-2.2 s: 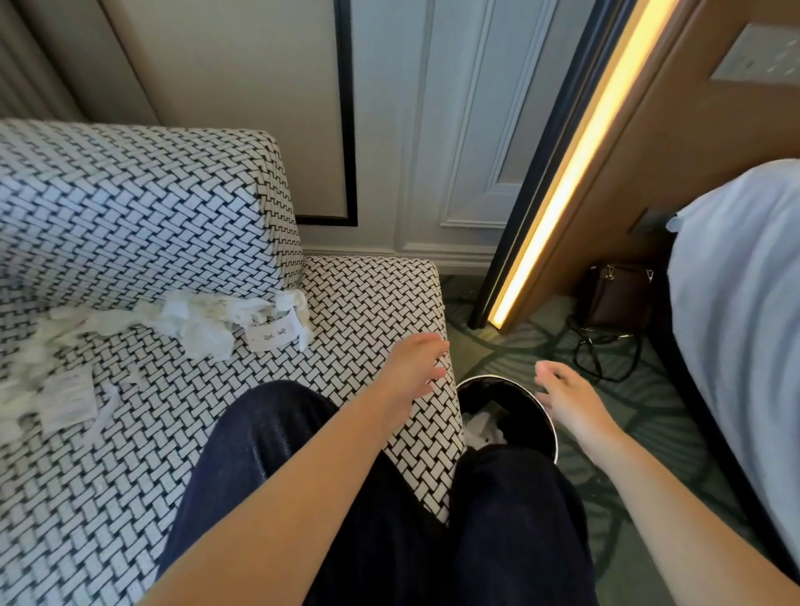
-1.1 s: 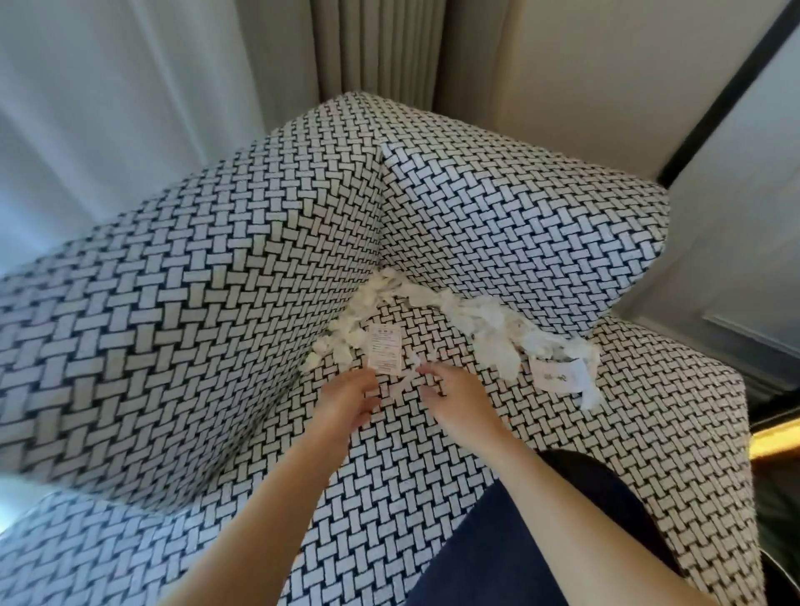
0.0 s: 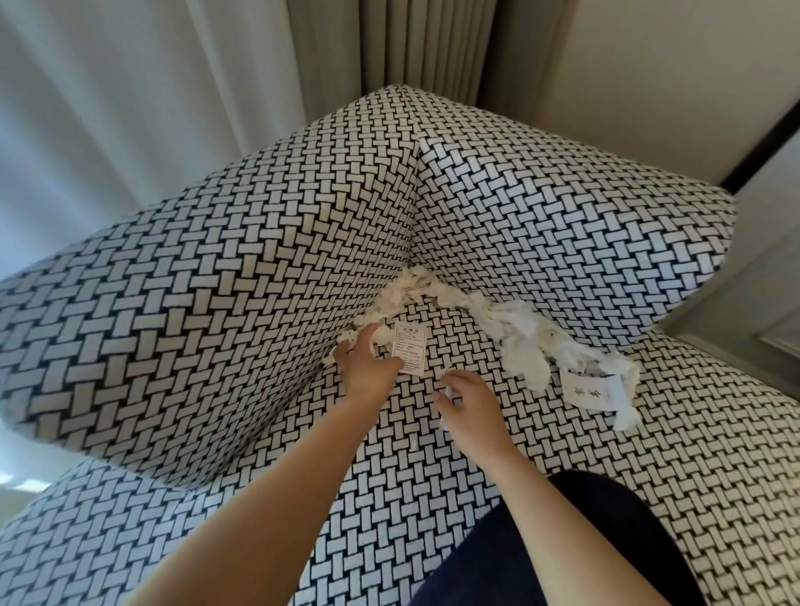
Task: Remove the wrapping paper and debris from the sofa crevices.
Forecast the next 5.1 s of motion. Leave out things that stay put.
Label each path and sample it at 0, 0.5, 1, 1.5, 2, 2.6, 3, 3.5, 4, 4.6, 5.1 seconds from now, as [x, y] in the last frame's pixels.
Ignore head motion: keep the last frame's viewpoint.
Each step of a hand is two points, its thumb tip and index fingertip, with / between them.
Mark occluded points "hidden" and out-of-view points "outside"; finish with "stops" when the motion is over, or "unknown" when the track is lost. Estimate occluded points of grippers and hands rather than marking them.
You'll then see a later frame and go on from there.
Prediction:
white paper tag with fine print: [409, 347] [409, 347] [409, 347] [413, 353] [402, 360] [599, 356] outside outside outside outside outside
narrow white paper strip: [446, 400] [441, 406] [446, 410] [449, 408] [454, 409] [659, 467] outside outside outside outside hidden
small white tissue scrap: [380, 337] [381, 346] [390, 361] [396, 365] [384, 370] [558, 366] outside outside outside outside outside
left hand: [397, 359]/[379, 321] [398, 363]/[385, 342] [392, 367]/[389, 358] [408, 364]/[389, 352] [395, 374]/[392, 376] [579, 380]/[566, 387] outside outside outside outside outside
right hand: [434, 390]/[437, 373] [433, 394]/[435, 376] [454, 392]/[443, 373] [456, 388]/[447, 371] [463, 388]/[455, 369] [658, 445]/[656, 417] outside outside outside outside outside

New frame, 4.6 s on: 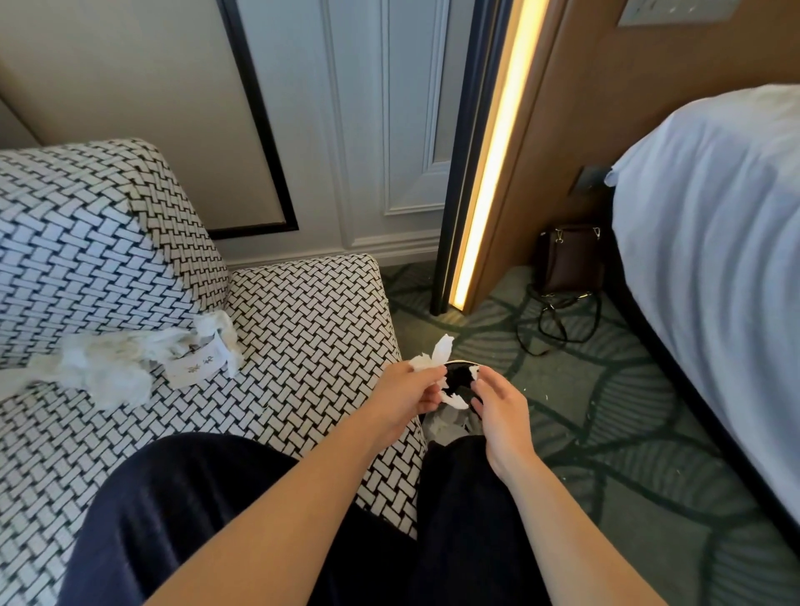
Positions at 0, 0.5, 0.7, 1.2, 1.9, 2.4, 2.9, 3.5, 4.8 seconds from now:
white paper tag with fine print: [452, 399] [451, 400] [454, 393] [468, 381] [490, 394] [452, 416] hidden hidden hidden
left hand: [446, 369]/[445, 374] [443, 368]/[443, 372] [447, 364]/[458, 371] [450, 363]/[465, 363] [456, 377]/[452, 368] [436, 372]/[438, 371] [370, 342]/[380, 343] [60, 386]/[92, 382] outside
right hand: [476, 381]/[477, 364] [465, 376]/[467, 355] [443, 392]/[440, 356] [462, 378]/[450, 369] [488, 386]/[484, 378] [506, 369]/[493, 387] [452, 368]/[440, 368] [98, 365]/[71, 369] outside

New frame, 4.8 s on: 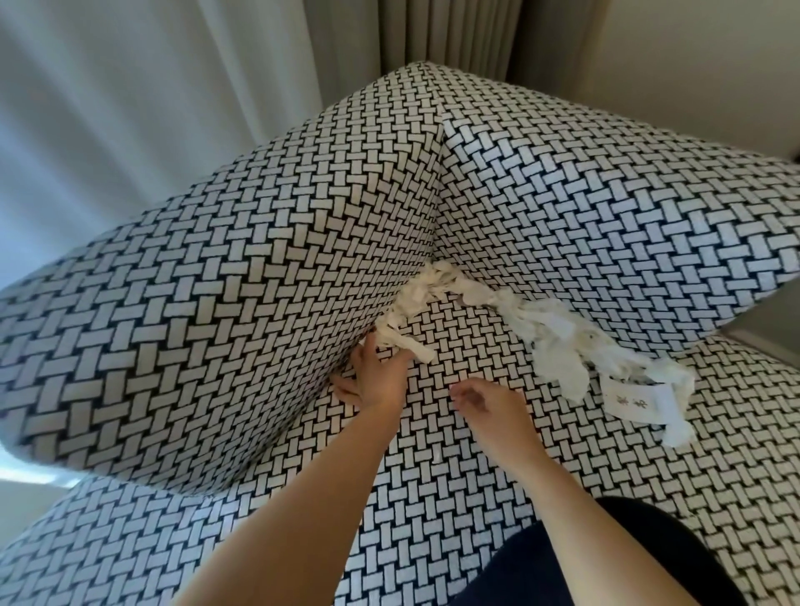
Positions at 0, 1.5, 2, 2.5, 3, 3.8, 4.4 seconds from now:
twisted white tissue strip: [402, 341] [380, 353] [385, 350] [375, 324] [372, 325] [375, 331] [378, 323]
left hand: [408, 349]/[371, 329] [389, 350]/[370, 333] [407, 344]/[395, 325] [439, 318]/[404, 318] [408, 332]/[386, 318] [426, 341]/[389, 316] [424, 317]/[393, 307]

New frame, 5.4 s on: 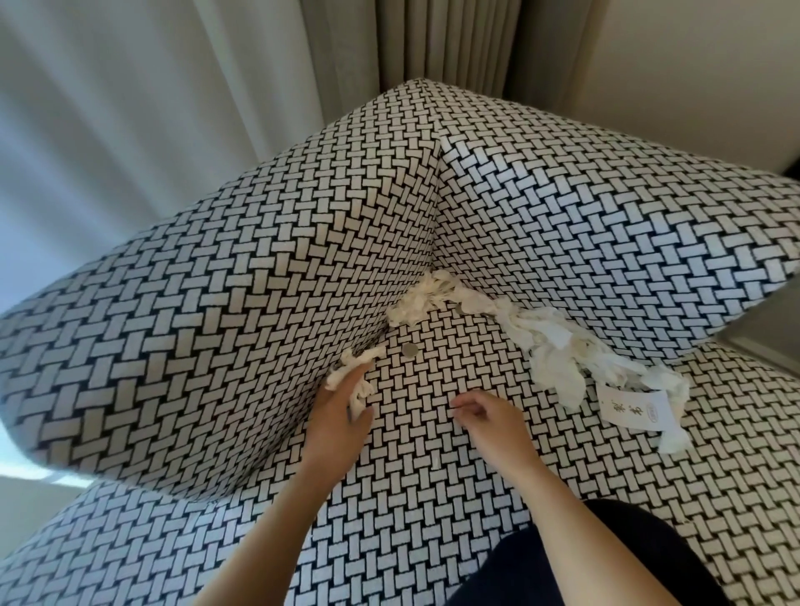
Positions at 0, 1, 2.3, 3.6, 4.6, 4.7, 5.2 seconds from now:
twisted white tissue strip: [355, 375] [410, 398] [422, 434] [426, 427] [439, 443] [441, 451] [496, 445]
left hand: [369, 402]/[369, 357] [437, 445]/[442, 427] [392, 366]/[356, 352] [381, 374]/[384, 367] [428, 442]/[427, 418] [428, 460]/[424, 422] [469, 450]/[475, 434]
right hand: [460, 406]/[447, 399] [421, 449]/[419, 384] [432, 423]/[419, 408] [444, 413]/[438, 399] [437, 440]/[436, 446] [440, 437]/[441, 441] [513, 416]/[504, 422]

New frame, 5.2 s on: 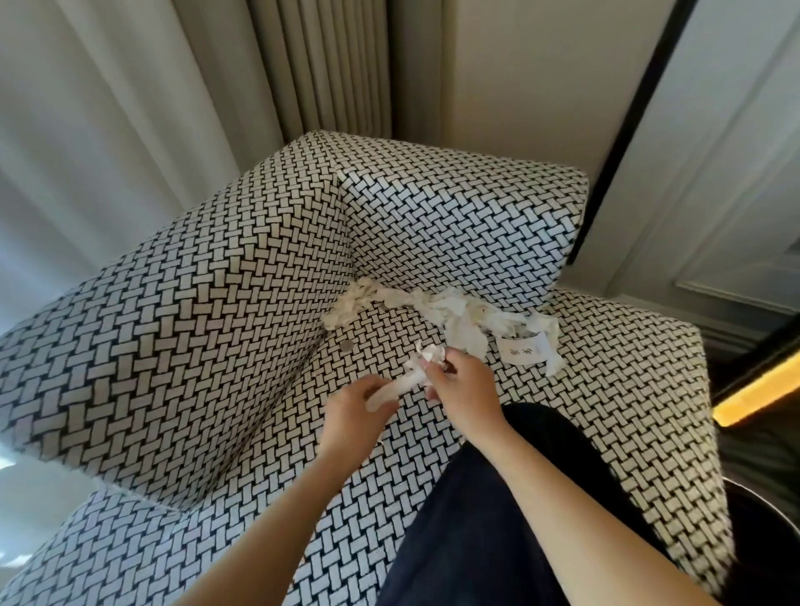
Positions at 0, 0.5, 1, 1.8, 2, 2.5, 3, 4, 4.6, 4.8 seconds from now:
twisted white tissue strip: [408, 379] [634, 381] [598, 375] outside outside [799, 557] hidden hidden hidden hidden
left hand: [396, 398]/[398, 383] [395, 434]/[376, 399] [374, 467]/[384, 464] [702, 399]/[712, 394] [752, 467]/[758, 460] [799, 494]/[791, 494] [738, 414]/[737, 413] [451, 341]/[461, 341] [467, 341]/[477, 337] [492, 333]/[501, 322]
right hand: [419, 359]/[414, 365] [645, 354]/[630, 353] [605, 355]/[590, 354] outside outside outside [766, 437]/[742, 429] [525, 339]/[526, 329] [537, 351]/[539, 339] [557, 352]/[550, 345]

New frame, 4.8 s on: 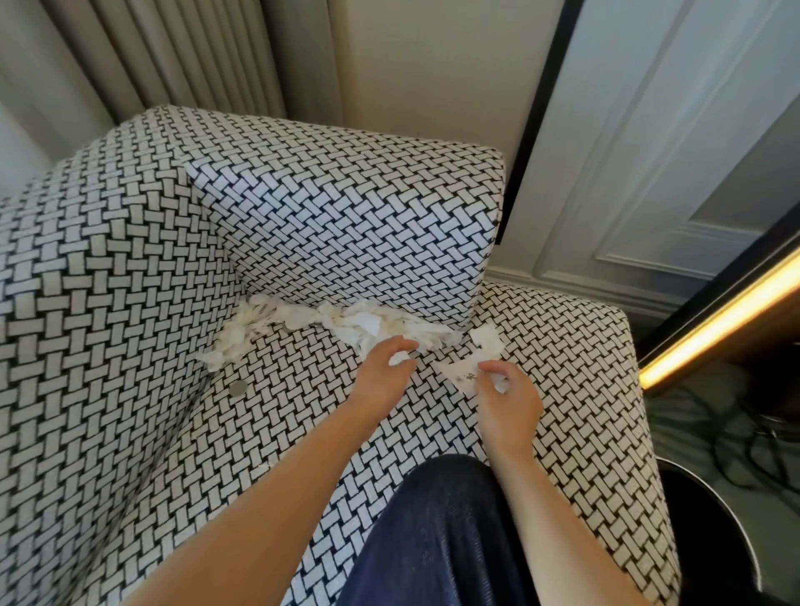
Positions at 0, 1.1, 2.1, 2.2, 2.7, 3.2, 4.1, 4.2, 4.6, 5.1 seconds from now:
white label with large characters: [465, 374] [464, 382] [485, 424] [496, 432] [493, 439] stops
small crumpled white tissue: [488, 344] [483, 350] [504, 400] [513, 401] [621, 420] [788, 513] [780, 513] [786, 520] [799, 542] outside
long ragged white tissue: [406, 326] [399, 319] [412, 345] [427, 348] [543, 378] [731, 440] [796, 479] [777, 476] [754, 483] [760, 517]
large crumpled white tissue: [366, 335] [384, 337] [439, 391] [439, 394] [449, 395] stops
left hand: [412, 357]/[423, 341] [389, 331]/[400, 319] [425, 310]/[439, 286] [435, 313]/[447, 284] [554, 343]/[563, 310] [733, 414]/[739, 375] outside [799, 462]/outside [733, 458]/[752, 428] [753, 502]/[768, 481]
right hand: [487, 370]/[479, 361] [483, 372]/[476, 368] [519, 419]/[511, 395] [534, 419]/[523, 396] [662, 440]/[643, 422] outside [772, 498]/[768, 497] [785, 505]/[769, 508] [787, 531]/[789, 526] outside

